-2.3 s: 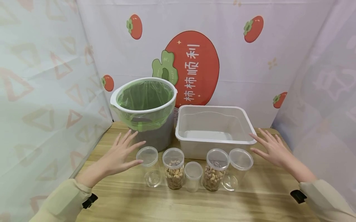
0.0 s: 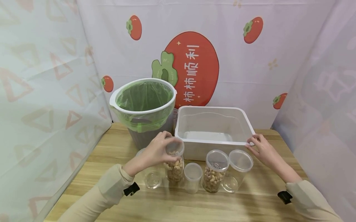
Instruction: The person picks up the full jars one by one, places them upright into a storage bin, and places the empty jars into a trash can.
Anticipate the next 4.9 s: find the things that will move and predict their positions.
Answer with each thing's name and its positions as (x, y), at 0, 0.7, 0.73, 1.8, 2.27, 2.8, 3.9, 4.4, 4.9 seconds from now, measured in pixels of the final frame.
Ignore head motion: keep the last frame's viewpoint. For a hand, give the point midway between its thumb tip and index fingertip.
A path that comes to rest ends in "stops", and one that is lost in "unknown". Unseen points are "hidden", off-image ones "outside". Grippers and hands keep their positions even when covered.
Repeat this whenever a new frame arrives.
clear jar of nuts: (175, 161) (175, 135) (175, 133) (189, 113) (193, 117) (193, 122) (193, 129) stops
left hand: (180, 151) (181, 119) (182, 118) (198, 95) (200, 100) (201, 111) (201, 123) stops

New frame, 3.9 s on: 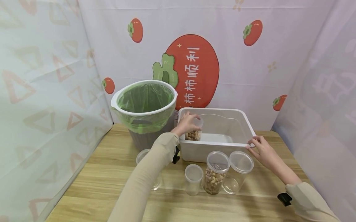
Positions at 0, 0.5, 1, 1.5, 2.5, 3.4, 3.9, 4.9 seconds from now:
clear jar of nuts: (215, 174) (215, 174) (215, 174) (215, 174) (215, 174) (215, 173) (216, 170) (217, 149)
left hand: (201, 125) (200, 126) (201, 124) (211, 127) (223, 164) (224, 169) (224, 164) (225, 137)

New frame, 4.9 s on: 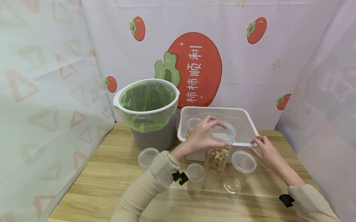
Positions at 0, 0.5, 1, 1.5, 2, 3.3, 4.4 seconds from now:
clear jar of nuts: (219, 149) (221, 135) (221, 121) (216, 119) (215, 125) (217, 134) (213, 133)
left hand: (228, 137) (231, 116) (232, 102) (226, 104) (223, 114) (223, 133) (215, 128)

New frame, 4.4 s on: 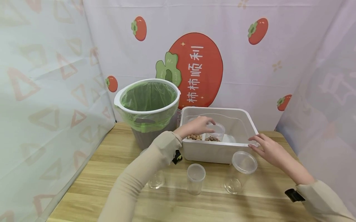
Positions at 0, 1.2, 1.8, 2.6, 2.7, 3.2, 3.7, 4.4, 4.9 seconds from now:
large empty clear jar: (239, 173) (239, 173) (238, 173) (237, 169) (238, 167) (239, 156) (234, 144) (219, 125) (205, 109)
left hand: (216, 129) (154, 113) (134, 112) stops
right hand: (251, 144) (238, 159) (236, 165) (238, 159) (239, 158) (244, 148) (247, 135) (239, 120) (231, 104)

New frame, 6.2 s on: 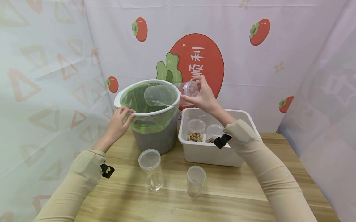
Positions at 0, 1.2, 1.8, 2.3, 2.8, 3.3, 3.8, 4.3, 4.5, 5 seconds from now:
large empty clear jar: (170, 94) (146, 112) hidden hidden hidden hidden hidden hidden hidden hidden
right hand: (187, 88) (176, 103) (183, 129) (187, 149) (189, 164) (189, 172) (190, 175) (191, 178) stops

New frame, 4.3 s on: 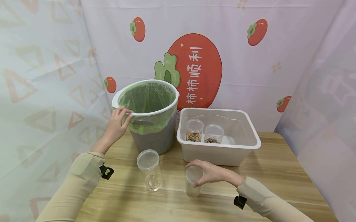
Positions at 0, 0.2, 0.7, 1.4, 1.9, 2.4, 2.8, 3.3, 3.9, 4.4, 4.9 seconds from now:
small empty translucent jar: (194, 181) (193, 181) (193, 181) (194, 171) (195, 160) (194, 152) (192, 141) (188, 125) (180, 107) (174, 98) (168, 96)
right hand: (190, 178) (190, 178) (190, 180) (194, 168) (198, 158) (201, 149) (202, 138) (199, 122) (191, 103) (182, 94) (174, 91)

